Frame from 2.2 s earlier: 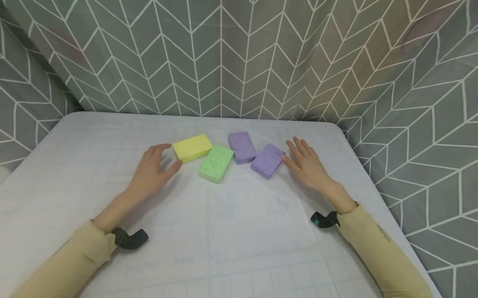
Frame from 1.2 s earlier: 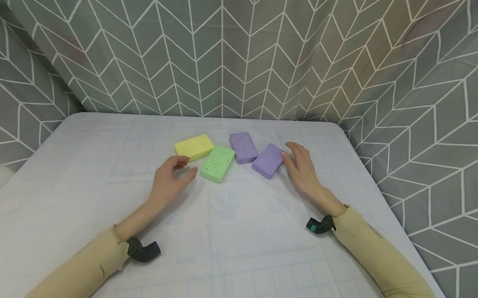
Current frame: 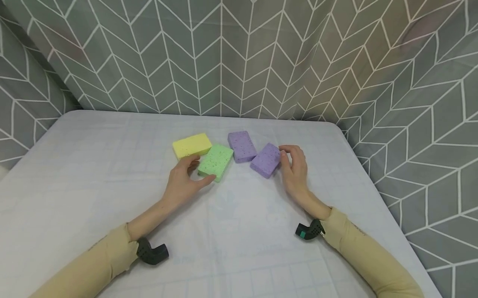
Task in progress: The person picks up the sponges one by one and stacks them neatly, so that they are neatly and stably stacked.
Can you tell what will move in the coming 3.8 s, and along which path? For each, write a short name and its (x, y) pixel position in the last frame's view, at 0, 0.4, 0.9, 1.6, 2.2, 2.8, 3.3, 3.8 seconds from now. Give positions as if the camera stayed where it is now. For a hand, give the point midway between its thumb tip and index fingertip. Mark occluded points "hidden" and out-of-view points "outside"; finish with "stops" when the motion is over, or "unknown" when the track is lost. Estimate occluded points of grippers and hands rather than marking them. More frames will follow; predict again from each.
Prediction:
right hand: (280, 151) (270, 153) (260, 153) (256, 157) (255, 157) (254, 157) (252, 157) (250, 158)

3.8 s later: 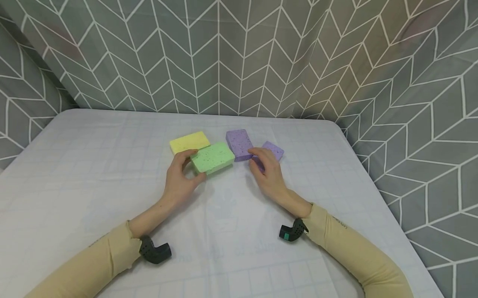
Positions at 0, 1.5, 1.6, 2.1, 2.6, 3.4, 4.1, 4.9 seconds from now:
green sponge: (213, 158) (221, 166) (221, 166) (222, 167) (223, 168) (227, 169) (225, 172) (225, 174)
left hand: (198, 163) (205, 169) (205, 169) (205, 170) (205, 171) (212, 172) stops
right hand: (248, 156) (241, 163) (240, 164) (240, 165) (236, 166) (237, 167) (236, 171) (234, 174)

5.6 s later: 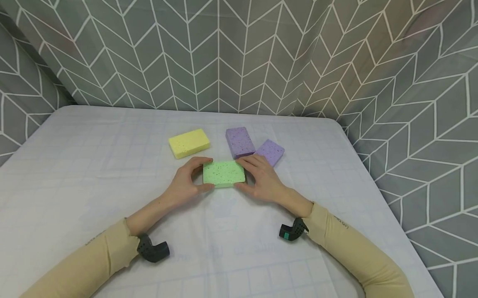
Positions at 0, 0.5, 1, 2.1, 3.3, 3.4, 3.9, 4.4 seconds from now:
right hand: (233, 174) (234, 174) (234, 174) (235, 170) (246, 158) (248, 156) (254, 152) (260, 149)

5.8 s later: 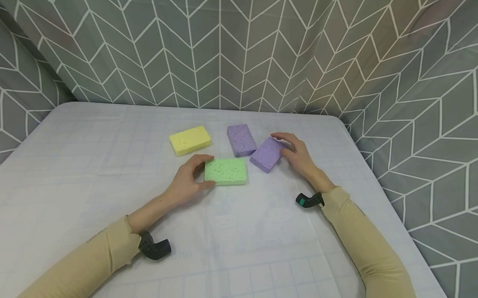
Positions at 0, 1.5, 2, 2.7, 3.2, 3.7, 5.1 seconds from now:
right hand: (276, 142) (276, 147) (276, 147) (274, 149) (273, 150) stops

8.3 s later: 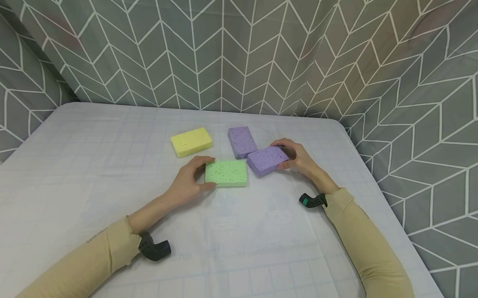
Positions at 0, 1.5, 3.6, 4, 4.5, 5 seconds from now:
purple sponge: (267, 161) (267, 158) (266, 156) (265, 156) (263, 155) (260, 154)

